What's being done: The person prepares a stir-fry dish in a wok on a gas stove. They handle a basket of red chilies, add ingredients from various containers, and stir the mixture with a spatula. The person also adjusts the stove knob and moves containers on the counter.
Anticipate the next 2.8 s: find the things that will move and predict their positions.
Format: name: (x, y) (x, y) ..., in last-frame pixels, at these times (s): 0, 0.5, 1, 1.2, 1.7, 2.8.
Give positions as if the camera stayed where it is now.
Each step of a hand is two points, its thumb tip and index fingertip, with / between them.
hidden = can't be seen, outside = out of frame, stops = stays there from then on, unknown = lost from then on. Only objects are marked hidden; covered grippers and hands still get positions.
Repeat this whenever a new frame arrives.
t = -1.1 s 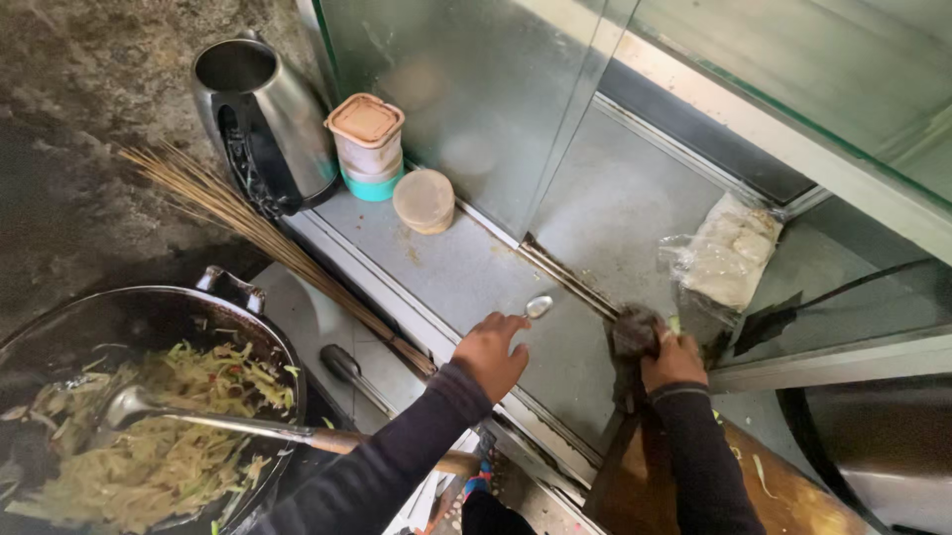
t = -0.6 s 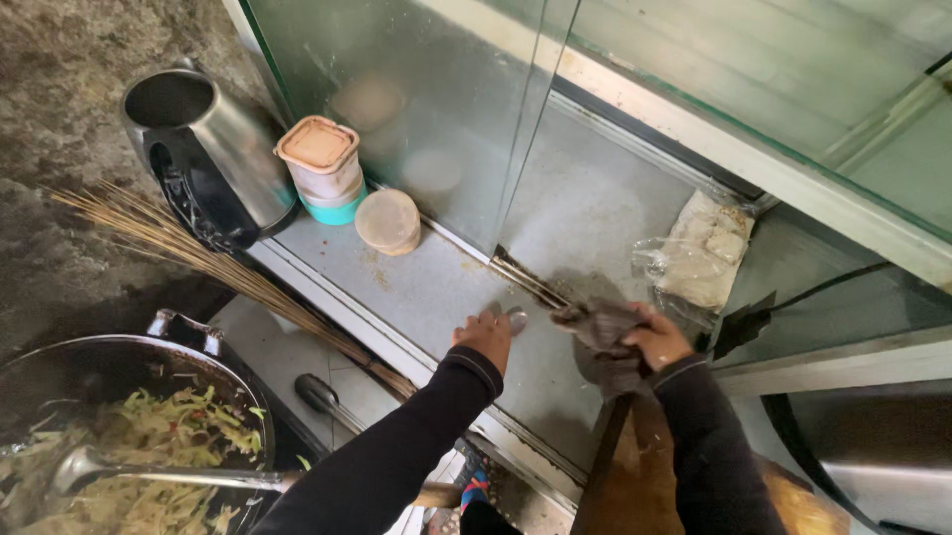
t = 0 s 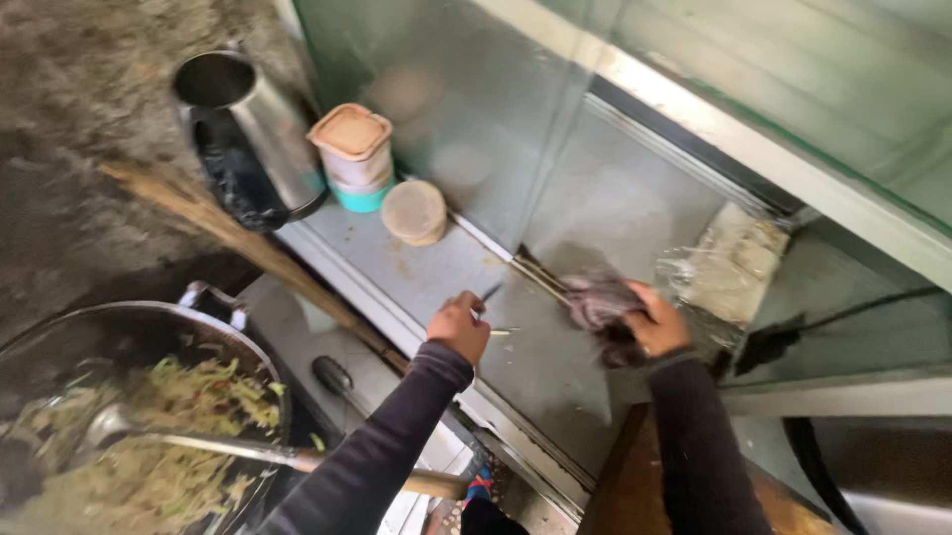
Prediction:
small metal spoon: (485, 299) (350, 325) (301, 358) (319, 364) (396, 379) outside
gray-brown cleaning rag: (602, 312) (437, 347) (352, 231) (418, 306) (525, 283) outside
left hand: (479, 322)/(477, 310) (358, 355)/(347, 338) (322, 401)/(303, 388) (333, 403)/(318, 386) (401, 423)/(398, 397) outside
right hand: (626, 313)/(627, 283) (456, 333)/(442, 312) (365, 245)/(349, 235) (445, 312)/(423, 312) (539, 299)/(538, 288) outside/(345, 529)

